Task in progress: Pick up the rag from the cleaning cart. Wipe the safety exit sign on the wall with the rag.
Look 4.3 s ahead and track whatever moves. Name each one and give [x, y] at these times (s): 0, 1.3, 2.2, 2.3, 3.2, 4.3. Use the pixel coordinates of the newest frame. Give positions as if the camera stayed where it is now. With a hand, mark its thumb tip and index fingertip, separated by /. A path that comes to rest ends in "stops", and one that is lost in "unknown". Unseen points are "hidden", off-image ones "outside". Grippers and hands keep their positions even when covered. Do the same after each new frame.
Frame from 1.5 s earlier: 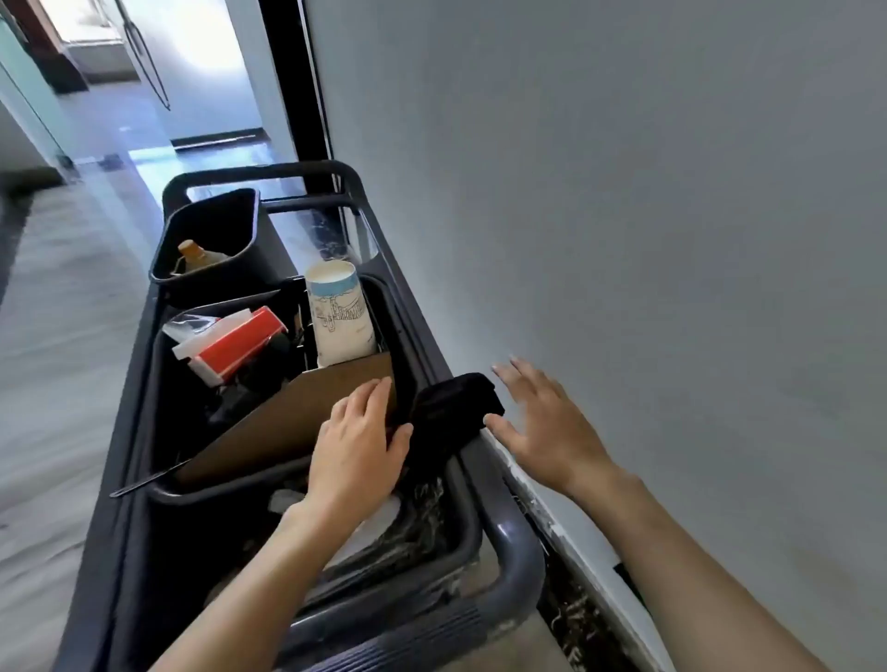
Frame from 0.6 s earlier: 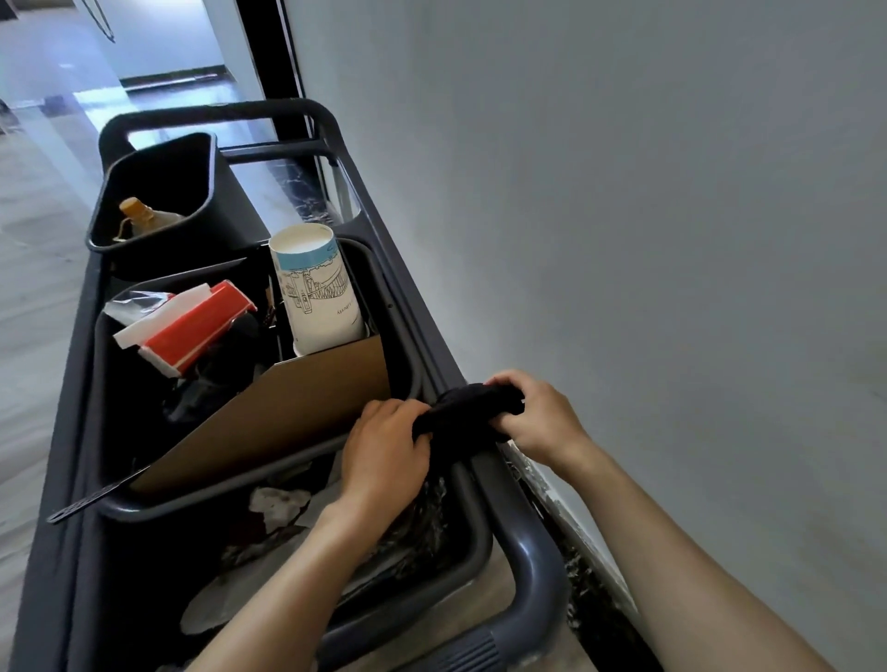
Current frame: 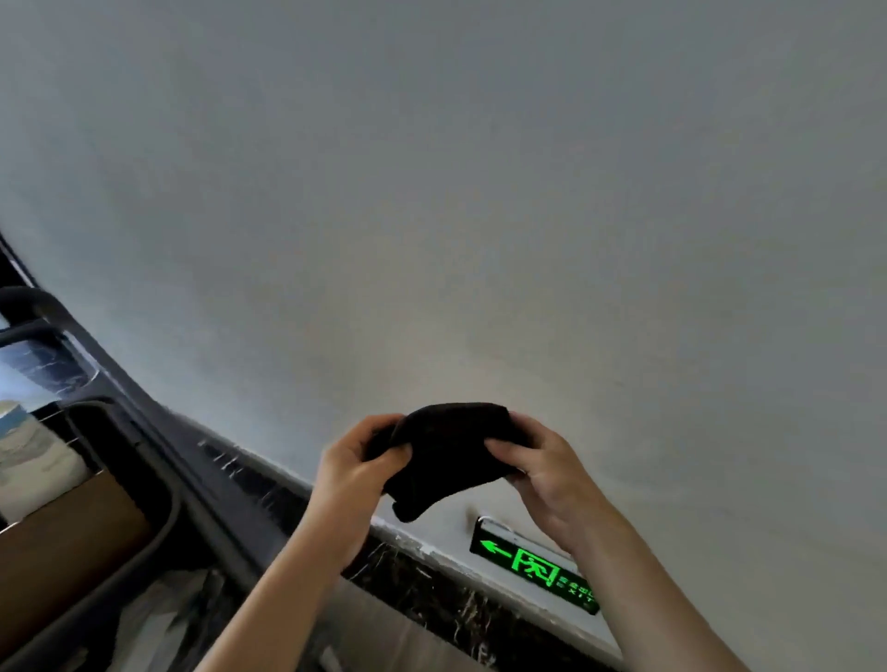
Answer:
black rag: [446, 450] [591, 559] [541, 536] [515, 529] [507, 543] [572, 578]
left hand: [417, 456]/[433, 429] [548, 564]/[553, 555] [541, 472]/[551, 455] stops
right hand: [495, 450]/[492, 420] [598, 556]/[597, 545] [531, 538]/[544, 524] [516, 533]/[518, 516] [514, 571]/[515, 539] [578, 597]/[579, 567]

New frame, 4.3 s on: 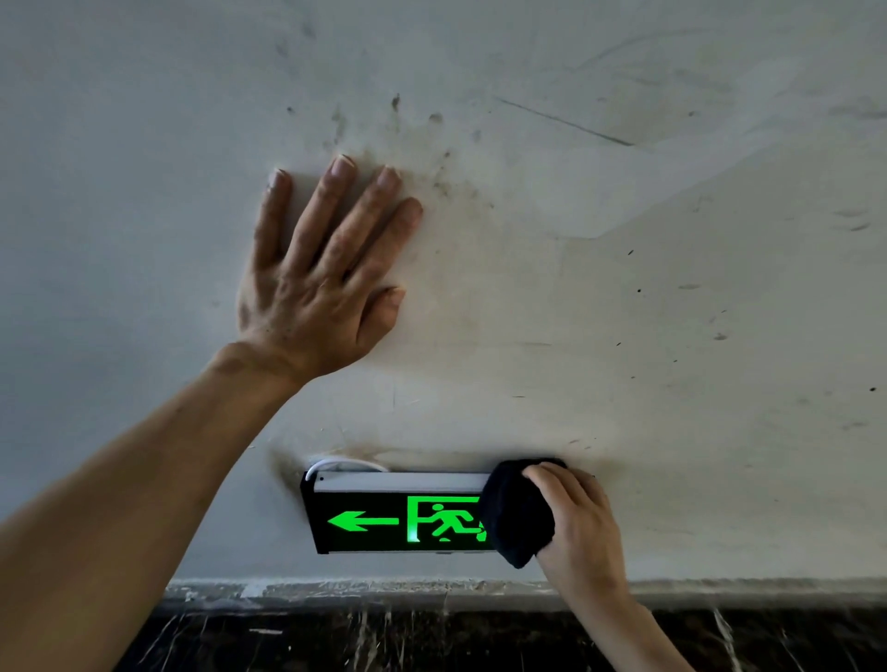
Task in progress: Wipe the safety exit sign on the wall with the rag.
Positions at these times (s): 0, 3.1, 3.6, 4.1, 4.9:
black rag: [520, 509] hidden [314, 620] [463, 589] [255, 537]
left hand: [396, 275]/[401, 189] [394, 270]/[400, 190] [395, 272]/[401, 191] [450, 487]/[438, 408] [272, 552]/[251, 520]

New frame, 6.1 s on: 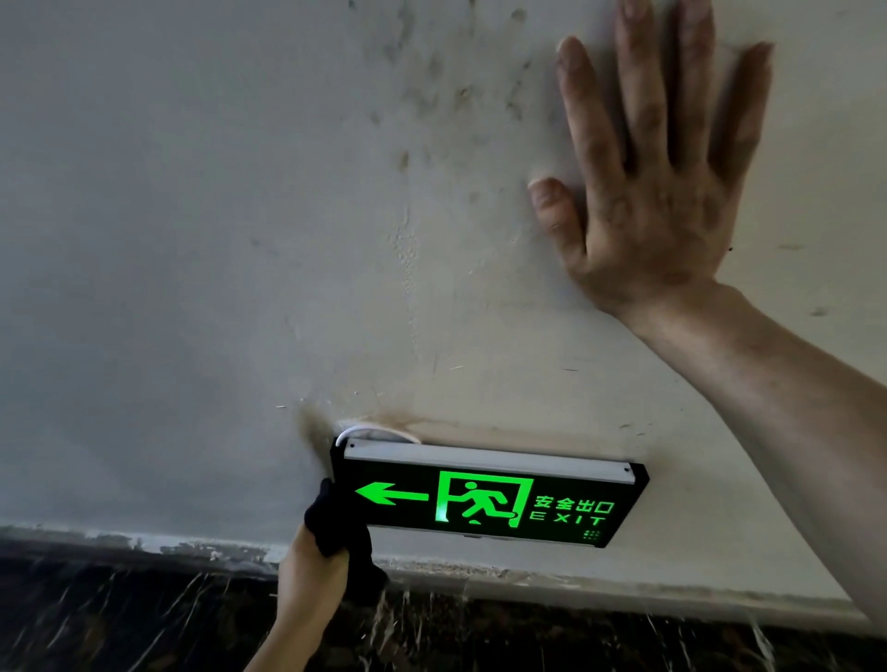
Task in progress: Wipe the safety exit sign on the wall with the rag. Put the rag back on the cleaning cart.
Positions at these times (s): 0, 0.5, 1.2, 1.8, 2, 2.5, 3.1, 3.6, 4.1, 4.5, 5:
black rag: [346, 538] [360, 481] [594, 504] [508, 527] [441, 522] [350, 550] [352, 563] [502, 524] hidden hidden hidden
left hand: [337, 557]/[337, 498] [380, 499]/[357, 480] [575, 549]/[593, 515] [483, 598]/[503, 564] [405, 598]/[434, 565] [327, 602]/[354, 562] [342, 580]/[377, 510] [547, 525]/[532, 447] unknown
right hand: [538, 159]/[586, 42] [543, 158]/[588, 40] [547, 158]/[587, 55] [548, 156]/[588, 52] [548, 156]/[589, 43] [545, 163]/[587, 42] [581, 202]/[606, 90] [572, 431]/[520, 331] unknown

